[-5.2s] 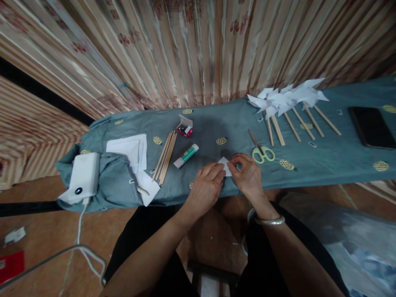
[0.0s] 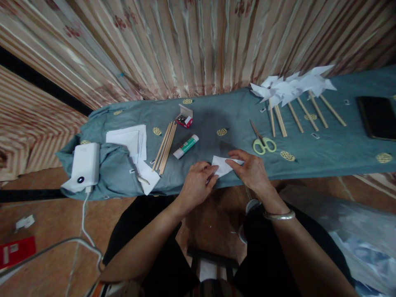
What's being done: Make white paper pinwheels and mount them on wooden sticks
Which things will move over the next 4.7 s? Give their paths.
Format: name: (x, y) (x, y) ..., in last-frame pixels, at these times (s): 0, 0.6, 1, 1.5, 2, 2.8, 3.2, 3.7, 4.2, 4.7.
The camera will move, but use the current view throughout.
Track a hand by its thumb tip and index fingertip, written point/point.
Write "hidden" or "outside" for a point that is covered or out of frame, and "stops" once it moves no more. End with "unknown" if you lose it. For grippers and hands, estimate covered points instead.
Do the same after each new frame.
left hand: (216, 176)/(219, 168) (217, 175)/(219, 168) (219, 174)/(219, 169) (219, 175)/(218, 170) (219, 178)/(218, 171) (222, 180)/(224, 173) (219, 183)/(220, 178) (203, 187)/(204, 186) (224, 181)/(224, 176) (218, 176)/(220, 170)
right hand: (228, 160)/(227, 155) (228, 160)/(227, 155) (227, 159)/(227, 155) (226, 161)/(228, 152) (237, 164)/(244, 147) (236, 182)/(224, 175) (237, 182)/(225, 174) (237, 183)/(226, 175) (235, 182)/(225, 174) (234, 182)/(222, 172)

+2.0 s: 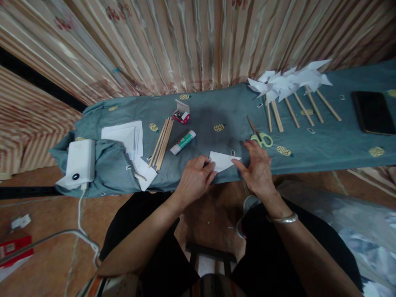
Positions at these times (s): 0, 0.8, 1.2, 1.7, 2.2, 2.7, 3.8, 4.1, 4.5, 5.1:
left hand: (215, 173)/(215, 167) (218, 175)/(220, 169) (216, 179)/(217, 173) (200, 182)/(201, 181) (221, 176)/(221, 172) (215, 172)/(216, 166) (207, 167)/(208, 154) (210, 165)/(211, 153) (213, 162)/(213, 150) (219, 162)/(219, 155)
right hand: (234, 159)/(241, 143) (232, 177)/(221, 171) (234, 177)/(222, 170) (233, 178)/(222, 170) (232, 177)/(221, 170) (231, 177)/(219, 167) (225, 161)/(229, 147) (227, 160)/(226, 159) (226, 161)/(225, 159) (229, 160)/(231, 157)

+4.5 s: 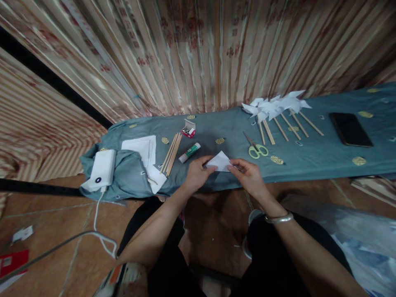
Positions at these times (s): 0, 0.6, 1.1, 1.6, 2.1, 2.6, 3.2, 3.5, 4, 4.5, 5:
white paper square: (220, 163) (222, 163) (224, 162) (225, 162) (226, 162) (230, 164) (226, 160) (219, 162) (207, 153) (204, 150) (205, 144)
green-handled scissors: (255, 148) (255, 148) (255, 148) (255, 148) (255, 148) (255, 148) (253, 147) (252, 147) (238, 159) (231, 169) (235, 170)
left hand: (216, 168)/(216, 159) (221, 168)/(221, 162) (223, 160)/(221, 168) (224, 165)/(221, 165) (221, 163)/(221, 157) (226, 165)/(223, 170) (222, 163)/(221, 170) (213, 165)/(213, 173) (204, 155)/(203, 157) (202, 152)/(200, 153) (203, 147)/(201, 149)
right hand: (227, 167)/(227, 165) (230, 165)/(231, 163) (235, 166)/(233, 164) (238, 165)/(235, 165) (235, 155)/(234, 157) (239, 154)/(236, 158) (252, 150)/(251, 147) (254, 153)/(253, 151) (239, 162)/(241, 155) (228, 174)/(226, 167) (235, 175)/(226, 172)

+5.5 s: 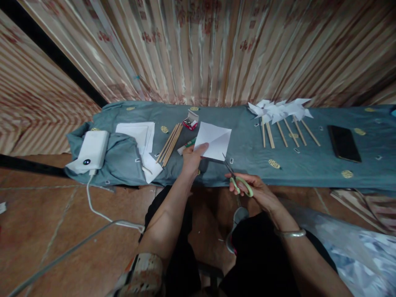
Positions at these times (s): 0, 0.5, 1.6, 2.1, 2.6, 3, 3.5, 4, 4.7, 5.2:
white paper square: (212, 141) (213, 141) (213, 142) (215, 143) (215, 143) (215, 143) (215, 143) (215, 144) (217, 145) (220, 147)
left hand: (211, 144)/(207, 144) (211, 144)/(207, 145) (212, 144)/(207, 146) (212, 145)/(208, 147) (213, 145)/(208, 147) (213, 146)/(209, 147) (213, 146)/(209, 147) (213, 146)/(209, 147) (215, 148)/(211, 149) (218, 150)/(214, 152)

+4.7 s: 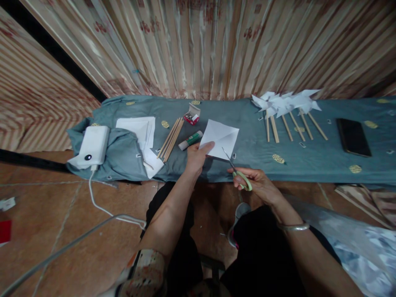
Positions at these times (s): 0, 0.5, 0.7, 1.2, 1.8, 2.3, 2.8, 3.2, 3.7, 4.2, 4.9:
white paper square: (219, 139) (222, 141) (222, 141) (224, 143) (224, 143) (224, 143) (216, 140) (232, 162) (234, 163) (227, 141) (212, 129)
green-handled scissors: (236, 171) (236, 170) (236, 170) (237, 170) (237, 169) (237, 169) (253, 174) (277, 155) (258, 156) (249, 145) (232, 156)
left hand: (216, 142)/(213, 144) (219, 145)/(216, 147) (219, 144)/(216, 146) (221, 145)/(217, 147) (222, 145)/(217, 147) (221, 145)/(217, 146) (214, 142)/(209, 143) (227, 162)/(223, 161) (229, 156)/(226, 157) (234, 150)/(229, 149) (215, 133)/(212, 134)
right hand: (234, 178)/(227, 173) (234, 177)/(227, 173) (233, 177)/(227, 173) (234, 177)/(227, 172) (234, 176)/(227, 173) (234, 177)/(228, 172) (254, 181)/(244, 177) (259, 164)/(264, 153) (244, 169)/(250, 157) (234, 146)/(242, 144) (226, 158)/(223, 159)

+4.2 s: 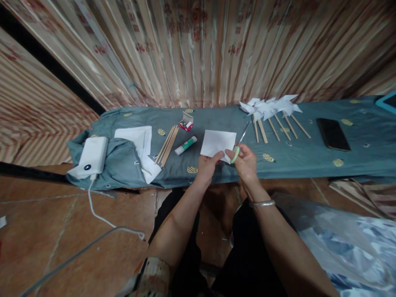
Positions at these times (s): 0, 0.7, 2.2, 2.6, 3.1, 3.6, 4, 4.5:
white paper square: (218, 144) (204, 134) (208, 138) stops
green-handled scissors: (239, 146) (224, 157) (222, 165) stops
left hand: (226, 152)/(222, 151) (208, 138)/(205, 139) (211, 142)/(208, 142) (211, 142)/(208, 142) (211, 142)/(208, 142) (211, 144)/(209, 144) (213, 147)/(211, 146) (213, 147)/(211, 146)
right hand: (225, 148)/(233, 146) (219, 159)/(217, 161) (218, 170)/(218, 174) stops

